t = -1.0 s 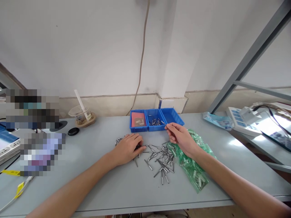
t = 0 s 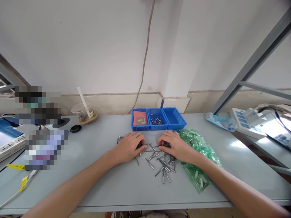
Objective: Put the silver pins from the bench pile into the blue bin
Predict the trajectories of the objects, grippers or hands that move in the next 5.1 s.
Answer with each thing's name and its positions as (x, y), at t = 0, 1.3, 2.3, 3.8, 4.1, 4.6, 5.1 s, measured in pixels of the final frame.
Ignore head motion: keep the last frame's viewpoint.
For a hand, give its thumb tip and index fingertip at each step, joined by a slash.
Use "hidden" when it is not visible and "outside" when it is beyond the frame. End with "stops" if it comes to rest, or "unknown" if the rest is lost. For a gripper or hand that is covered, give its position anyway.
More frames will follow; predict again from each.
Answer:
silver metal pin: hidden hidden (151, 148) (149, 145) (149, 144) (148, 139) (147, 141)
left hand: (147, 146)/(142, 146) (148, 150)/(152, 144) (147, 148)/(146, 150) (143, 144)/(143, 147) (144, 143)/(144, 146) (141, 141)/(147, 140) (142, 140)/(143, 140)
right hand: (158, 147)/(161, 147) (165, 131)/(165, 133) (165, 132)/(165, 134) (165, 131)/(165, 133) (165, 131)/(165, 133) (165, 130)/(165, 131) (166, 126)/(168, 128)

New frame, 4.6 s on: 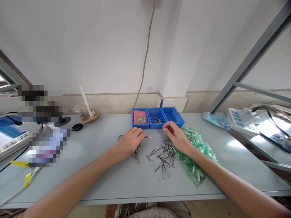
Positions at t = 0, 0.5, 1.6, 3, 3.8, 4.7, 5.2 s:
silver metal pin: hidden hidden (162, 130) (162, 124) (162, 124) (162, 123) (163, 121)
silver metal pin: (148, 137) (147, 139) (147, 136) (142, 133) (142, 131) (141, 130) (139, 129)
left hand: (141, 138)/(147, 137) (142, 137)/(143, 138) (145, 138)/(143, 138) (142, 134)/(142, 135) (142, 134)/(146, 128) (141, 133)/(143, 128) (139, 132)/(142, 127)

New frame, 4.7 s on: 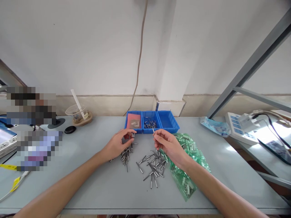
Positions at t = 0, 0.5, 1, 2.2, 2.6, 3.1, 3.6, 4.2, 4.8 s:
right hand: (156, 134)/(155, 137) (156, 132)/(155, 134) (151, 136)/(152, 138) (158, 134)/(155, 136) (158, 132)/(155, 135) (161, 130)/(159, 132) (157, 133)/(159, 135) stops

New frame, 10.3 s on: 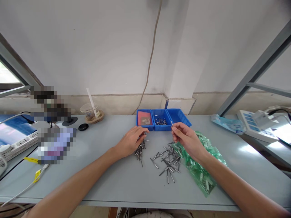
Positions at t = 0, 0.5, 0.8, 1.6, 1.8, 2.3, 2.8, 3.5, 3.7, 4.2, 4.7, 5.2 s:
silver metal pin: (172, 124) (169, 129) (168, 129) (171, 125) (172, 125) (168, 127) (171, 125) (170, 123) (170, 123) (168, 127) (166, 129) (169, 124)
right hand: (174, 127)/(172, 129) (169, 130)/(172, 132) (169, 131)/(172, 133) (174, 127)/(171, 131) (174, 127)/(172, 131) (171, 130)/(172, 131) (175, 124)/(176, 134) (174, 125)/(172, 131) (174, 125)/(173, 132) (171, 130)/(172, 133) (171, 128)/(173, 135) (174, 126)/(174, 130)

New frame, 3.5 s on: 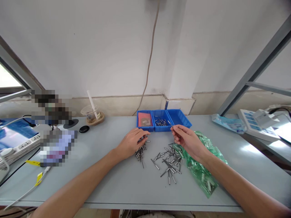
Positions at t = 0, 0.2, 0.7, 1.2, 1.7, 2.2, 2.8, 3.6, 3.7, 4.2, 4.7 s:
silver metal pin: (170, 124) (170, 124) (168, 128) (166, 130) (169, 125) (169, 124) (170, 125) (154, 140) (155, 139) (156, 142) (163, 131)
left hand: (146, 138)/(150, 135) (146, 138)/(150, 135) (146, 138)/(150, 136) (146, 138)/(150, 136) (147, 139)/(151, 136) (147, 139)/(150, 137) (147, 139)/(151, 137) (151, 140)/(151, 140) (151, 140)/(152, 140) (152, 142)/(153, 142) (148, 138)/(148, 138)
right hand: (174, 126)/(172, 132) (174, 126)/(173, 133) (171, 131)/(172, 133) (171, 129)/(173, 135) (174, 127)/(174, 131) (173, 126)/(173, 130) (173, 126)/(169, 124) (162, 145)/(155, 144) (162, 145)/(155, 144) (161, 143)/(158, 144) (167, 133)/(166, 134)

